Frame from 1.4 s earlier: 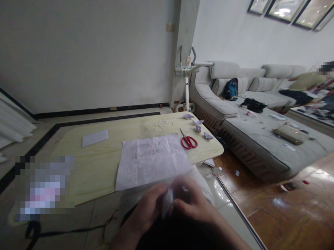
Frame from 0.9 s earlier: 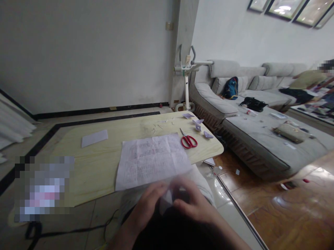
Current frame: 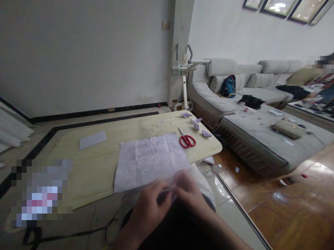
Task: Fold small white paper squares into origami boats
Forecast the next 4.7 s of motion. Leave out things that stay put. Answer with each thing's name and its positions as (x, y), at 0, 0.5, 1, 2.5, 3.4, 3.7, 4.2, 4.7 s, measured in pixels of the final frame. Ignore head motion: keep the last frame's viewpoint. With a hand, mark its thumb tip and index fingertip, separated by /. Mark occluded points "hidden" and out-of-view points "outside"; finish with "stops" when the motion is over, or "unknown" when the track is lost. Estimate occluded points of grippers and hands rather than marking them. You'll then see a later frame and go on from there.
small folded white paper: (170, 190) hidden hidden (173, 190) (168, 186) (169, 184) stops
left hand: (170, 191)/(172, 193) (171, 190)/(172, 191) (173, 191)/(174, 192) (167, 192)/(174, 186) (164, 182)/(163, 180) (167, 183)/(166, 180) (167, 187)/(164, 179) (167, 186)/(165, 180)
right hand: (172, 187)/(176, 184) (174, 190)/(177, 182) (175, 190)/(177, 182) (177, 184)/(177, 182) (171, 192)/(174, 180) (170, 188)/(174, 178) (169, 192)/(172, 174) (170, 193)/(172, 178)

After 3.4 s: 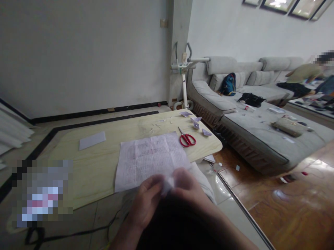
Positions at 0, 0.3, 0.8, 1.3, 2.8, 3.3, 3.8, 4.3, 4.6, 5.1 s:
left hand: (165, 182)/(163, 179) (167, 182)/(166, 179) (167, 186)/(165, 178) (168, 186)/(166, 179) (165, 190)/(167, 196) (166, 189)/(169, 193) (167, 187)/(170, 193) (166, 188)/(167, 180) (165, 188)/(166, 179) (167, 189)/(169, 181)
right hand: (172, 191)/(175, 179) (170, 187)/(175, 177) (169, 191)/(172, 173) (170, 192)/(172, 177) (171, 193)/(166, 173) (172, 190)/(166, 172) (174, 188)/(169, 174) (174, 189)/(169, 174) (177, 190)/(168, 175) (175, 190)/(169, 182)

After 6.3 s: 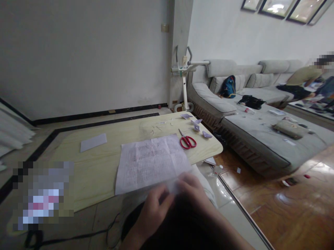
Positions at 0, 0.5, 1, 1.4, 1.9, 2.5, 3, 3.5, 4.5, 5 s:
left hand: (174, 192)/(173, 202) (166, 189)/(169, 186) (168, 185)/(169, 195) (169, 187)/(168, 203) (170, 187)/(172, 197) (164, 183)/(168, 183) (165, 184)/(168, 176) (169, 187)/(171, 187) (167, 186)/(167, 179) (169, 187)/(173, 189)
right hand: (176, 181)/(179, 187) (177, 182)/(176, 184) (174, 185)/(174, 181) (173, 186)/(175, 193) (175, 184)/(178, 192) (172, 195)/(170, 187) (174, 186)/(172, 188) (177, 182)/(177, 189) (176, 184)/(178, 184) (172, 188)/(171, 184)

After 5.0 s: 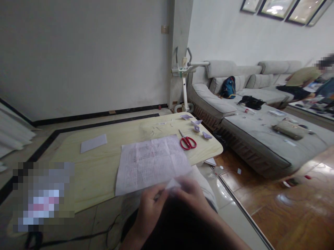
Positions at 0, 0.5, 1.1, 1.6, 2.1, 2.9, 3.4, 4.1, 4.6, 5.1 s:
small folded white paper: (173, 185) (173, 189) (172, 188) (169, 187) (168, 188) (172, 189) (173, 190) (173, 193) (173, 187) (171, 189)
left hand: (169, 188)/(174, 190) (170, 187)/(173, 196) (171, 188)/(172, 194) (165, 184)/(164, 197) (166, 184)/(167, 193) (167, 192)/(172, 185) (166, 194)/(172, 186) (166, 196)/(176, 186) (166, 191)/(172, 184) (171, 190)/(177, 186)
right hand: (173, 189)/(172, 185) (173, 184)/(173, 187) (173, 183)/(174, 192) (172, 184)/(173, 192) (171, 188)/(171, 192) (177, 185)/(175, 187) (176, 186)/(177, 190) (176, 188)/(179, 193) (179, 184)/(179, 187) (174, 187)/(175, 190)

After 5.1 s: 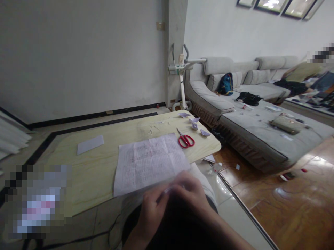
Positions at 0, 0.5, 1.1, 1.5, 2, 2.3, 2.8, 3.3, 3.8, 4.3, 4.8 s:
small folded white paper: (169, 187) (172, 183) (172, 185) (170, 188) (170, 191) (171, 190) (172, 194) (168, 188) (170, 184) stops
left hand: (170, 188)/(175, 184) (169, 185)/(171, 191) (172, 188)/(174, 194) (167, 187)/(168, 201) (167, 187)/(167, 202) (169, 187)/(172, 196) (170, 190)/(169, 206) (164, 185)/(164, 202) (166, 189)/(169, 182) (169, 192)/(170, 179) (168, 191)/(168, 177)
right hand: (172, 185)/(173, 188) (175, 181)/(177, 186) (175, 178)/(177, 186) (172, 181)/(173, 189) (170, 184)/(170, 191) (171, 184)/(173, 189) (172, 184)/(175, 190) (174, 183)/(177, 191) (173, 183)/(176, 190) (173, 184)/(172, 188) (171, 186)/(172, 191)

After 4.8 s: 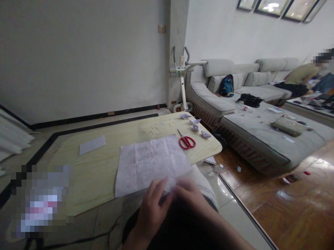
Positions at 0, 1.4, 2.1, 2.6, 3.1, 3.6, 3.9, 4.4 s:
small folded white paper: (170, 185) (169, 185) (161, 203) (177, 180) (178, 177) (177, 181) (172, 184) (172, 187)
large creased printed paper sheet: (151, 164) (151, 164) (151, 164) (149, 154) (149, 160) (150, 162) stops
left hand: (169, 192)/(169, 179) (168, 196)/(171, 195) (148, 175)/(156, 187) (158, 179)/(157, 172) (159, 184)/(160, 176) (162, 185)/(164, 176) (171, 187)/(176, 190) (170, 193)/(175, 191)
right hand: (173, 188)/(173, 193) (173, 196)/(165, 200) (165, 214)/(161, 204) (180, 180)/(179, 186) (180, 175)/(181, 180) (176, 177)/(179, 182) (175, 184)/(176, 189) (178, 188)/(177, 193)

